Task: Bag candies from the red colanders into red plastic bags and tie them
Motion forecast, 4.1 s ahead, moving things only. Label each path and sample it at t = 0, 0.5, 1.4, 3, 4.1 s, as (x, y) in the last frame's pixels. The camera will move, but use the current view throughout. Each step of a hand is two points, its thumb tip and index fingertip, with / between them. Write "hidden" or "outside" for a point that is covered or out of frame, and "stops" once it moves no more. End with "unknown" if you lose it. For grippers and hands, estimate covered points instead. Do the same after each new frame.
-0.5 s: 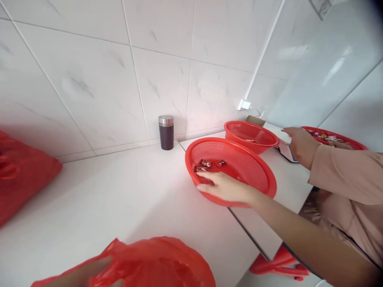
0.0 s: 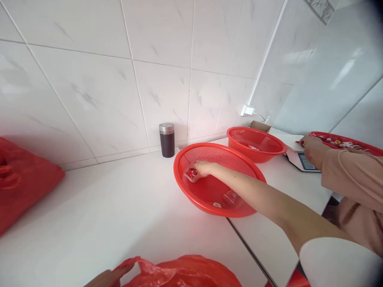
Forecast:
thin red plastic bag with loop handles: hidden (161, 244) (147, 264) hidden (149, 272)
red and white candy packet: (191, 174) (187, 157) (167, 232) (176, 234) (176, 234)
small dark candy packet: hidden (216, 171) (216, 171) (196, 168) (148, 245)
dark red candy packet: hidden (197, 170) (197, 170) (197, 171) outside
clear-edged red candy packet: (232, 198) (232, 198) (232, 198) (232, 198) (218, 182)
right hand: (193, 183)/(189, 171) (184, 167)/(185, 161) (146, 232)/(156, 224) (196, 171)/(194, 170) (216, 194)/(207, 181)

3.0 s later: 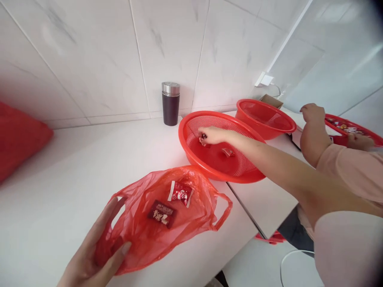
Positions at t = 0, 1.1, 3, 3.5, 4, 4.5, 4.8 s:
thin red plastic bag with loop handles: hidden (159, 226) (125, 233) (89, 239) hidden (26, 247) (76, 217)
small dark candy packet: (203, 138) (157, 205) hidden hidden hidden hidden hidden
dark red candy packet: (203, 141) (172, 249) hidden hidden hidden hidden hidden
right hand: (202, 141)/(200, 139) (222, 164)/(213, 151) (214, 99)/(212, 71) (145, 76)/(145, 28) unknown

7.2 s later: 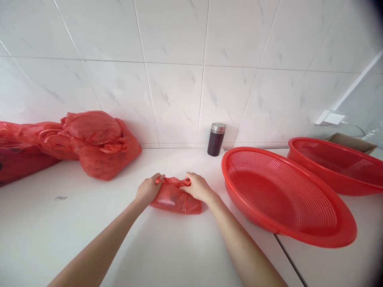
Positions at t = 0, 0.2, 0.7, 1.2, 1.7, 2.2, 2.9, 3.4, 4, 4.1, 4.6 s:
thin red plastic bag with loop handles: (175, 198) (176, 197) (179, 189) (181, 189) (181, 189) (182, 190) (182, 190) (178, 191) (180, 196) (180, 196) (175, 194)
left hand: (165, 178)/(161, 184) (166, 176)/(162, 183) (168, 173)/(170, 179) (174, 176)/(172, 179) (173, 179)/(170, 177) (171, 180)/(170, 178) (166, 182)/(173, 177) (168, 173)/(172, 176) (175, 182)/(174, 186) (174, 182)/(174, 184) (165, 173)/(171, 177)
right hand: (183, 188)/(188, 185) (185, 187)/(189, 186) (191, 174)/(194, 176) (191, 175)/(190, 179) (193, 176)/(192, 179) (194, 176)/(192, 179) (193, 176)/(192, 178) (184, 176)/(192, 177) (184, 181)/(187, 182) (183, 181)/(187, 182) (191, 173)/(190, 180)

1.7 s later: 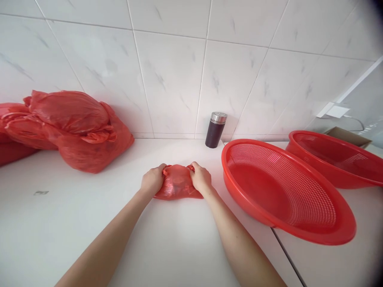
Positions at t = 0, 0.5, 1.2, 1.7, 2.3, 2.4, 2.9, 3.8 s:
thin red plastic bag with loop handles: (177, 183) (178, 183) (178, 183) (174, 185) (176, 190) (176, 190) (171, 189) (171, 189)
left hand: (168, 172)/(165, 170) (167, 173)/(165, 171) (161, 176)/(168, 170) (162, 166)/(167, 169) (171, 176)/(169, 179) (170, 175)/(169, 178) (159, 166)/(166, 170) (175, 171)/(169, 171)
right hand: (190, 169)/(189, 172) (191, 169)/(189, 172) (190, 169)/(189, 172) (180, 169)/(189, 170) (180, 174)/(183, 175) (180, 174)/(183, 175) (188, 167)/(187, 174) (199, 162)/(195, 161)

